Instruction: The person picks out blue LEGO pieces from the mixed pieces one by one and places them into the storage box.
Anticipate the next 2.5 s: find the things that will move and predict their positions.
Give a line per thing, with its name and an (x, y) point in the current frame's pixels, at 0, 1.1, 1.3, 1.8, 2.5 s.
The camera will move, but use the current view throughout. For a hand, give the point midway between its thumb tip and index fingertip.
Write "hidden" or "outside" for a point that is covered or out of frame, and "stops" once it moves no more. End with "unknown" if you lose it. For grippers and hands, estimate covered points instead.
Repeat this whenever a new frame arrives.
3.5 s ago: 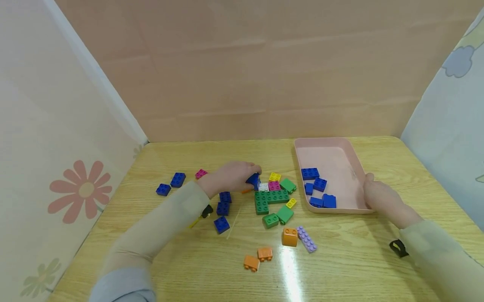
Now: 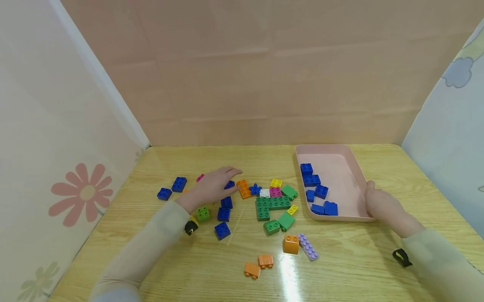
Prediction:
blue square LEGO brick: (229, 185) (228, 185) (228, 184) (237, 174) (291, 176)
left hand: (243, 182) (234, 187) (233, 187) (243, 176) (298, 179)

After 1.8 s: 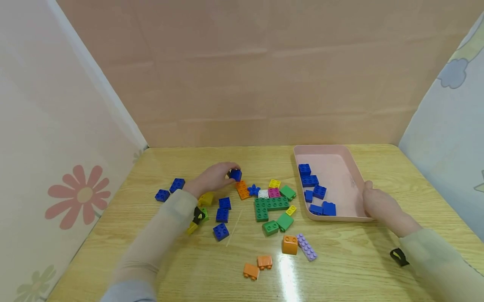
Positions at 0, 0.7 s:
blue square LEGO brick: (235, 174) (290, 177)
left hand: (241, 177) (297, 179)

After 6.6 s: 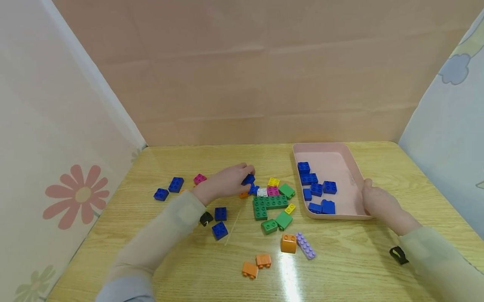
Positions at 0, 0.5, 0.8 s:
blue square LEGO brick: (248, 179) (262, 177) (279, 174)
left hand: (256, 183) (270, 180) (288, 177)

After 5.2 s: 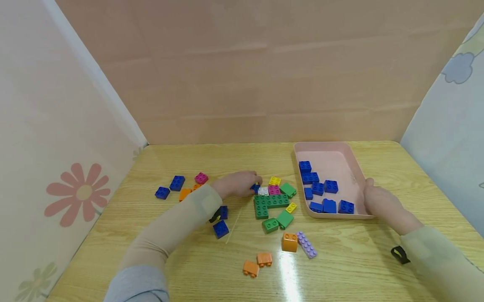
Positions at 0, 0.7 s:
blue star-shaped LEGO piece: (255, 187) (265, 177)
left hand: (262, 192) (273, 182)

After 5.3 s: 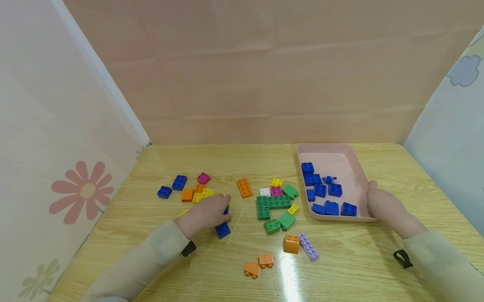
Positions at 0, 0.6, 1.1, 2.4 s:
blue square LEGO brick: (225, 211) (226, 210) (225, 208) (312, 169)
left hand: (233, 212) (232, 213) (230, 211) (320, 172)

